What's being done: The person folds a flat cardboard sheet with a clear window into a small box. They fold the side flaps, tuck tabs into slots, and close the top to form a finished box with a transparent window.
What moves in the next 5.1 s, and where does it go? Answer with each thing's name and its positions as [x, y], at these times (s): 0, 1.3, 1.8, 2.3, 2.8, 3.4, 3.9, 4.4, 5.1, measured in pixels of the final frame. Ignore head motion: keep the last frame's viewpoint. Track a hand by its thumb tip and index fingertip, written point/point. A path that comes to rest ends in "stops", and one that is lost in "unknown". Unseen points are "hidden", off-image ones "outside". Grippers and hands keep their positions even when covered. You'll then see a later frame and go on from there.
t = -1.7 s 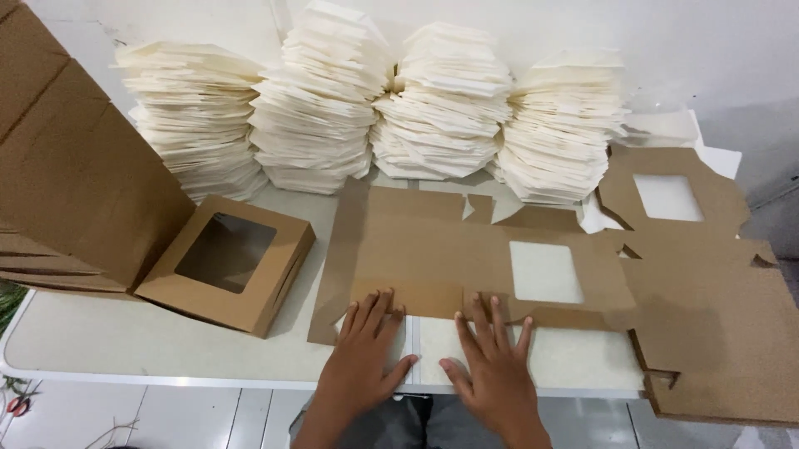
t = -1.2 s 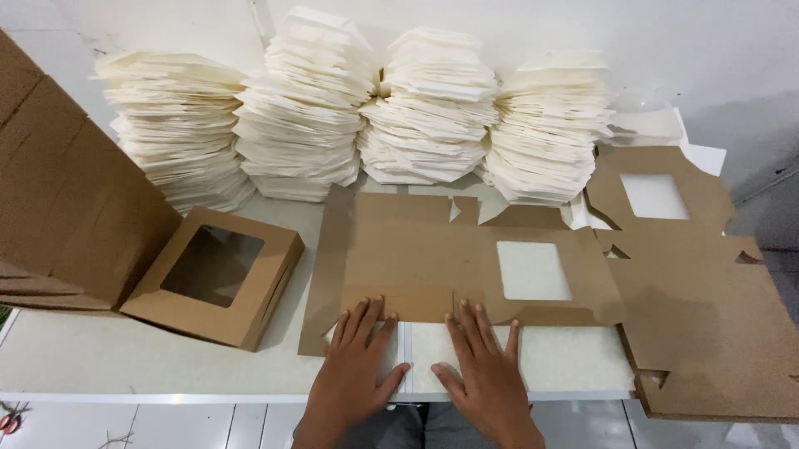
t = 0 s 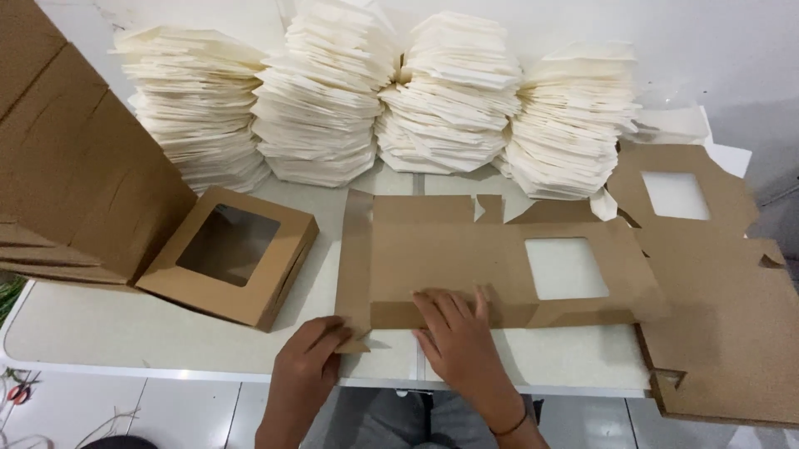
brown cardboard box blank with window: [481, 266] [467, 263] [465, 260] [465, 262] [477, 269] [482, 273] [479, 271] [481, 272] [487, 269]
left hand: [335, 343]/[346, 331] [339, 354]/[344, 333] [341, 363]/[347, 347] [340, 332]/[337, 327] [336, 309]/[331, 283] [335, 318]/[338, 304] [335, 328]/[336, 304] [340, 330]/[339, 319] [339, 331]/[331, 302]
right hand: [417, 329]/[414, 301] [376, 352]/[364, 325] [378, 353]/[361, 338] [358, 338]/[363, 337] [362, 320]/[370, 318] [366, 317]/[374, 312] [357, 340]/[347, 316] [359, 341]/[351, 318] [446, 359]/[443, 348]

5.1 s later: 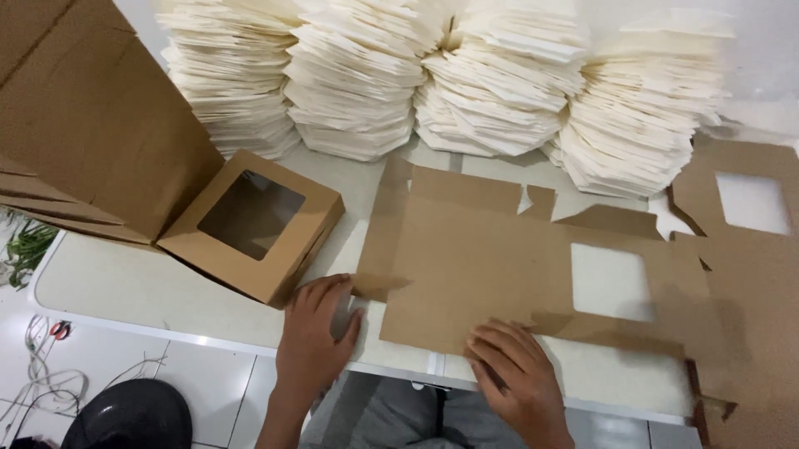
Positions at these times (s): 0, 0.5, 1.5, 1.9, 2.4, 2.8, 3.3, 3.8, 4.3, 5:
brown cardboard box blank with window: [524, 266] [523, 268] [511, 254] [552, 227] [539, 232] [515, 230] [491, 248] [485, 242] [476, 239] [469, 241]
left hand: [358, 314]/[352, 283] [352, 311]/[350, 298] [485, 325]/[499, 276] [473, 249]/[482, 200] [426, 214]/[424, 182] [426, 217]/[431, 200] [426, 193]/[425, 170] [430, 188]/[432, 165] [417, 180]/[415, 172] [422, 178]/[417, 158]
right hand: [469, 357]/[468, 346] [652, 373]/[708, 380] [650, 319]/[655, 315] [702, 221]/[719, 229] [697, 166]/[702, 189] [633, 164]/[726, 110] [555, 194]/[600, 139] [574, 178]/[610, 145] [575, 235]/[569, 220] [524, 251]/[534, 232]

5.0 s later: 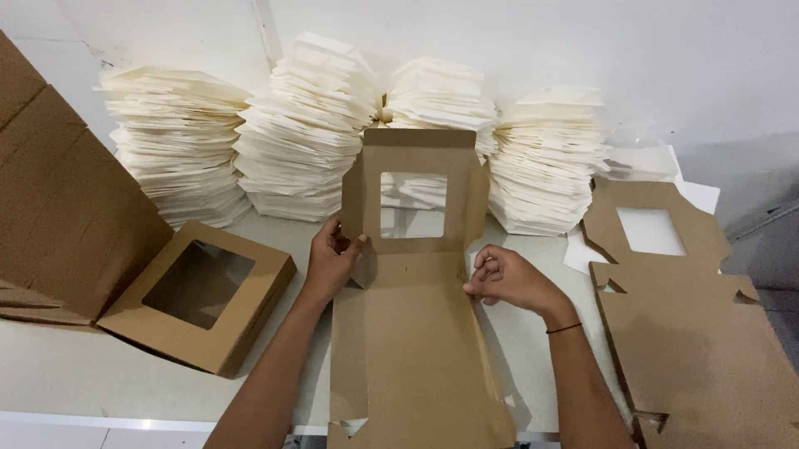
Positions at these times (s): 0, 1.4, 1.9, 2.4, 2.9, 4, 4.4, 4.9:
brown cardboard box blank with window: [416, 289] [405, 275] [399, 277] stops
left hand: [367, 235]/[362, 218] [458, 295]/[451, 305] [459, 291]/[453, 273] [460, 292]/[455, 274] [458, 291]/[453, 275] [461, 294]/[459, 287] [456, 299]/[458, 288] [456, 299]/[458, 287]
right hand: [465, 293]/[473, 275] [456, 282]/[457, 248] [461, 266]/[454, 250] [463, 267]/[454, 254] [466, 269]/[457, 261] [464, 274]/[457, 266] [466, 282]/[460, 270] [466, 283]/[460, 274]

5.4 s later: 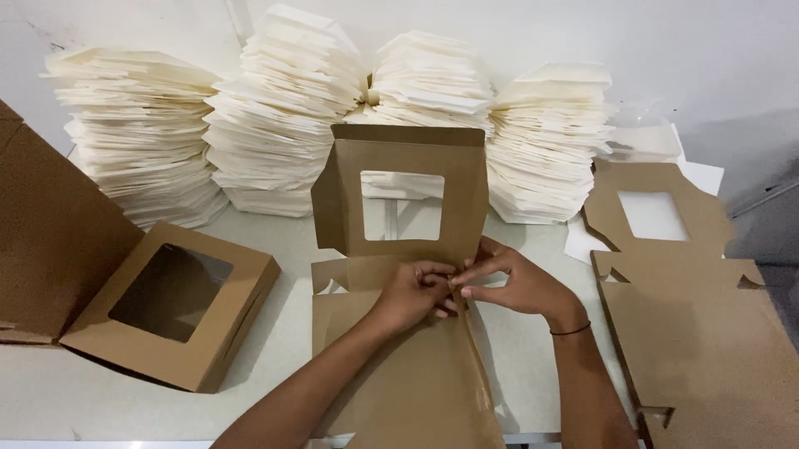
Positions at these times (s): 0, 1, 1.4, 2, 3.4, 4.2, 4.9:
brown cardboard box blank with window: [393, 282] [406, 286] [418, 308] [393, 294] [385, 287] [379, 286] [371, 276]
left hand: [455, 286]/[455, 273] [446, 353]/[461, 307] [448, 335]/[465, 278] [428, 288]/[439, 251] [418, 279]/[431, 242] [418, 283]/[438, 251] [415, 281]/[425, 235]
right hand: [456, 292]/[446, 280] [473, 286]/[481, 288] [472, 286]/[473, 277] [484, 312]/[471, 290] [472, 288]/[473, 288] [452, 277]/[454, 280] [449, 252]/[452, 256]

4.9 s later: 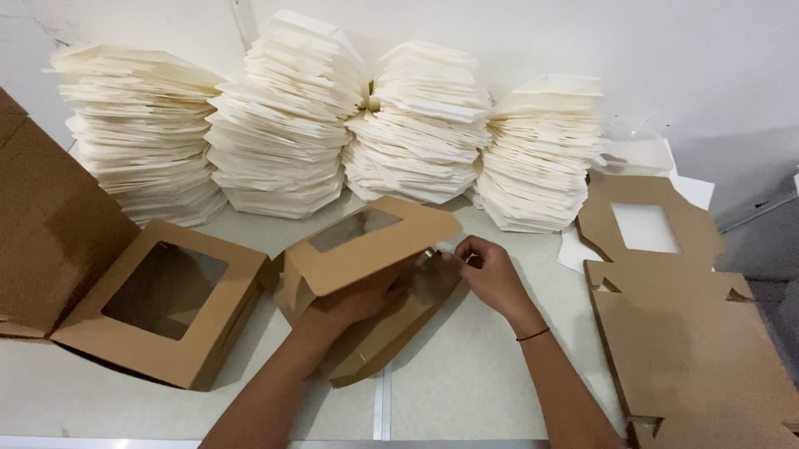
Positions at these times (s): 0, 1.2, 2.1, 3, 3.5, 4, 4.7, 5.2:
brown cardboard box blank with window: [372, 277] [365, 239] [363, 232] [375, 233] [393, 233] [393, 234] [352, 239] [350, 249]
left hand: [416, 283]/[427, 238] [389, 364]/[418, 310] [407, 291]/[409, 297] [406, 289]/[413, 288] [417, 291]/[414, 299] [424, 295]/[427, 295] [425, 284]/[414, 254] [419, 299]/[432, 297]
right hand: [449, 257]/[452, 260] [453, 323]/[464, 299] [476, 282]/[482, 279] [455, 304]/[457, 296] [440, 305]/[457, 311] [439, 293]/[440, 290] [450, 308]/[445, 309] [453, 302]/[447, 308]

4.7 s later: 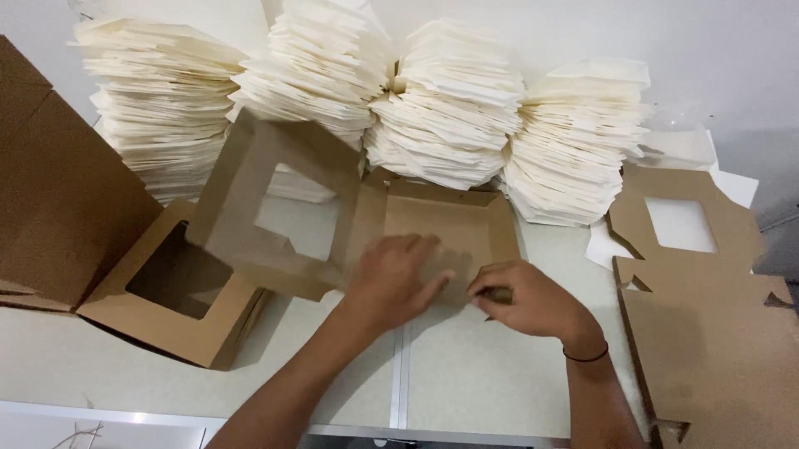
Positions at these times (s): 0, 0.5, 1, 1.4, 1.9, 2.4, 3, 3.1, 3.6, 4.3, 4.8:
left hand: [447, 276]/[435, 244] [439, 290]/[453, 289] [440, 289]/[459, 285] [444, 293]/[461, 290] [448, 294]/[459, 290] [439, 292]/[444, 292] [450, 281]/[447, 285] [451, 282]/[447, 284] [446, 276]/[445, 276] [445, 267]/[447, 263] [436, 253]/[448, 249]
right hand: [471, 301]/[465, 302] [473, 295]/[467, 301] [476, 295]/[466, 296] [461, 299]/[462, 305] [470, 297]/[459, 295] [468, 294]/[464, 295] [470, 280]/[467, 274] [470, 280]/[467, 272] [468, 274]/[463, 267] [480, 258]/[484, 251] [459, 262]/[562, 217]

